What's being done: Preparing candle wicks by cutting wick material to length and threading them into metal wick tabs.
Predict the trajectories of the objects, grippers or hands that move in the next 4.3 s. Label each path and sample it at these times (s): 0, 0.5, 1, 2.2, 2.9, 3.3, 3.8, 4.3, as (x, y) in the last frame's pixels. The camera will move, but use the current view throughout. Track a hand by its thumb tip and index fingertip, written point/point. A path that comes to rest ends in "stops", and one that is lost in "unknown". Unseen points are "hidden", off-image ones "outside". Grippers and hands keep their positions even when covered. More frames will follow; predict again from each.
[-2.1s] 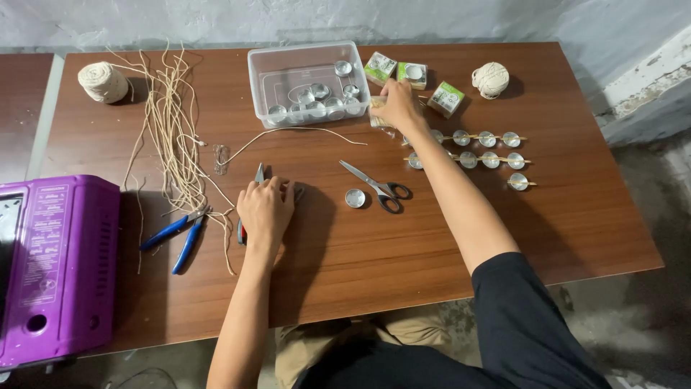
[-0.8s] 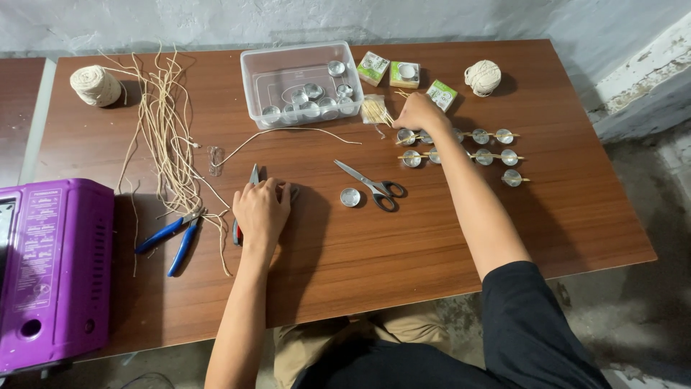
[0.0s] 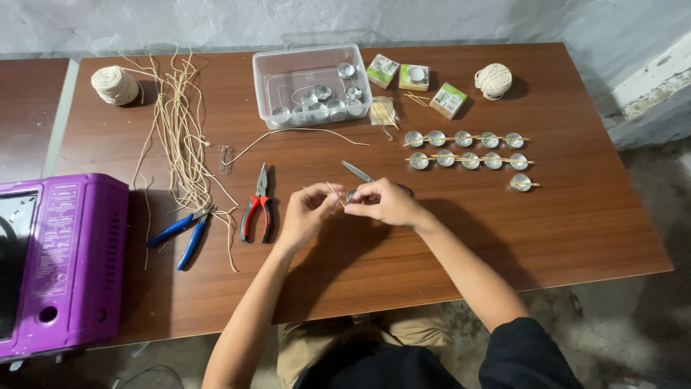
pair of wooden toothpicks: (336, 194) (335, 194) (312, 184) (316, 188) stops
left hand: (341, 195)/(342, 195) (347, 195)/(340, 193) (319, 180)/(313, 180) (329, 190)/(322, 184) (326, 189)/(325, 186) (321, 190)/(323, 187) (321, 188)/(322, 185) (328, 185)/(325, 178)
right hand: (352, 212)/(353, 210) (341, 205)/(341, 192) (332, 176)/(328, 170) (327, 186)/(322, 178) (330, 190)/(327, 184) (330, 192)/(324, 185) (337, 197)/(332, 185) (339, 179)/(337, 159)

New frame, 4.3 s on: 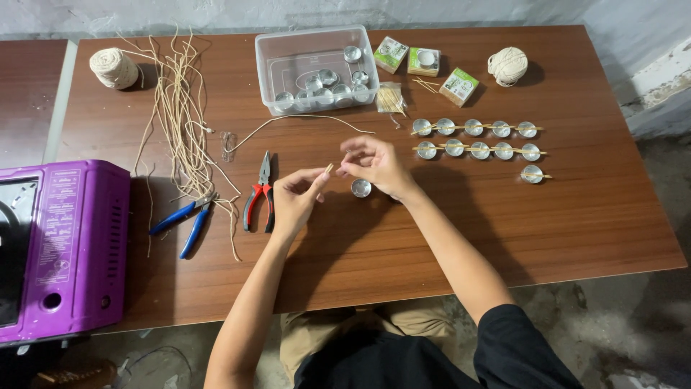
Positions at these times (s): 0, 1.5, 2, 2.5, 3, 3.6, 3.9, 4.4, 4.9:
pair of wooden toothpicks: (323, 174) (325, 174) (325, 175) (327, 177) (327, 178) (331, 185) (322, 179) (320, 172) (312, 183)
right hand: (342, 168)/(341, 147) (335, 178)/(333, 157) (335, 176)/(332, 161) (336, 179)/(332, 164) (337, 177)/(335, 169) (335, 179)/(335, 183) (336, 171)/(333, 173) (338, 167)/(335, 168) (329, 176)/(326, 172)

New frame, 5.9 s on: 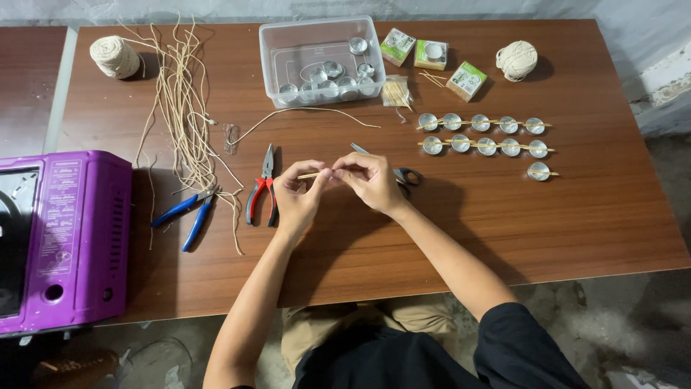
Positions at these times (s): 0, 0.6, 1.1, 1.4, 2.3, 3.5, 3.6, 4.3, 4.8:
pair of wooden toothpicks: (314, 175) (318, 196) (318, 194) (320, 180) (320, 168) (323, 168) (325, 166) (326, 173) (321, 187)
right hand: (333, 171)/(330, 169) (331, 181)/(329, 186) (331, 178)/(328, 182) (334, 168)/(329, 172) (341, 164)/(336, 162) (342, 161)/(338, 162) (343, 159)/(340, 159) (338, 167)/(334, 168) (333, 174)/(331, 176)

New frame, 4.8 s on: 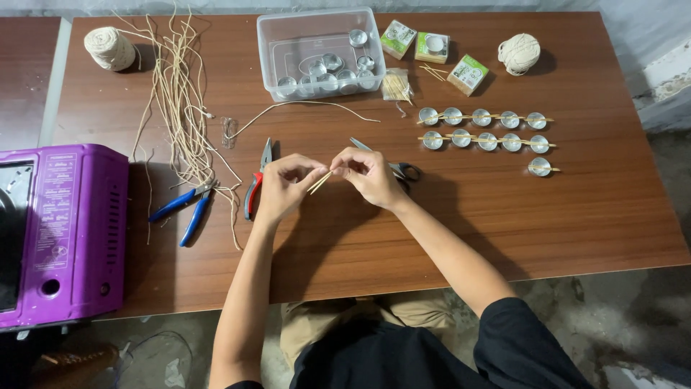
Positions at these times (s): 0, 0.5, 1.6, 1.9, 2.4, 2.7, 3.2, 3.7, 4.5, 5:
pair of wooden toothpicks: (321, 183) (322, 160) (325, 163) (327, 173) (331, 186) (322, 168) (320, 158) (319, 158) (319, 174) (316, 169)
left hand: (324, 172)/(325, 168) (337, 165)/(334, 166) (326, 172)/(323, 166) (337, 175)/(333, 172) (335, 175)/(334, 174) (334, 169)/(335, 171) (330, 162)/(329, 176) (336, 164)/(334, 162) (336, 170)/(330, 165) (330, 167)/(333, 165)
right hand: (332, 169)/(331, 171) (338, 156)/(337, 156) (339, 162)/(336, 158) (343, 169)/(346, 168) (339, 174)/(340, 175) (335, 164)/(333, 163) (336, 158)/(335, 158) (334, 158)/(335, 158) (332, 168)/(329, 163) (335, 165)/(334, 166)

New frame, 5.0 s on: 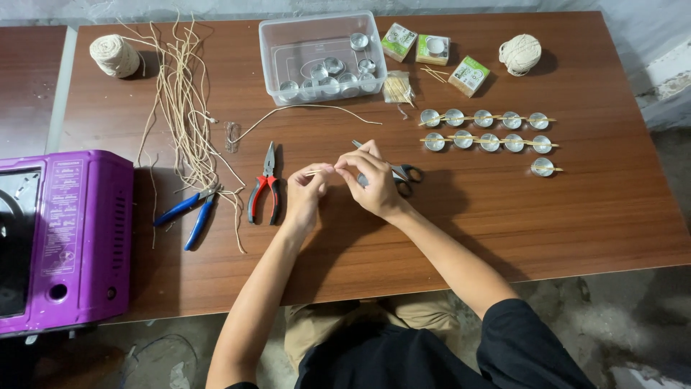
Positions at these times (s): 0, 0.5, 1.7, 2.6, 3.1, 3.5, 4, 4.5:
red-handled needle-nose pliers: (267, 180) (267, 180) (285, 198) (376, 169) (385, 175) (377, 184) stops
pair of wooden toothpicks: (318, 172) (319, 167) (261, 162) (326, 120) (342, 141) (347, 153) (350, 155) (352, 155)
left hand: (332, 170)/(336, 168) (335, 168)/(332, 163) (253, 158)/(249, 161) (318, 121)/(320, 124) (335, 142)/(335, 144) (352, 151)/(350, 156) (357, 151)/(351, 161) (362, 152)/(351, 163)
right hand: (337, 167)/(337, 169) (337, 164)/(337, 164) (290, 221)/(282, 204) (377, 189)/(369, 154) (393, 197)/(368, 166) (374, 212)/(367, 184) (376, 218)/(367, 186) (379, 207)/(370, 187)

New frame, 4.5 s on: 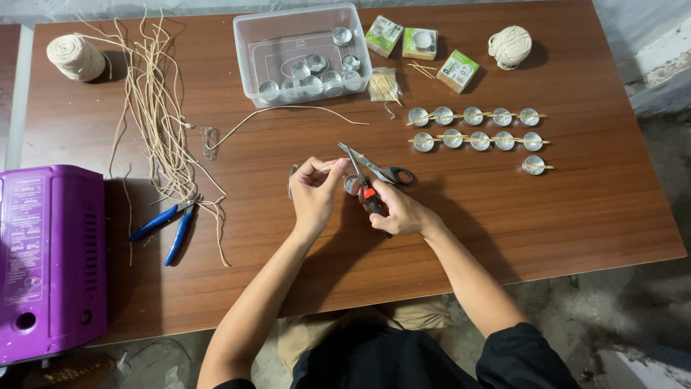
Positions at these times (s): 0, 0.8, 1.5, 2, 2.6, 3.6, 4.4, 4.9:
left hand: (348, 160)/(337, 172) (348, 160)/(342, 169) (351, 162)/(346, 165) (353, 162)/(348, 167) (337, 158)/(330, 157) (347, 161)/(341, 174) stops

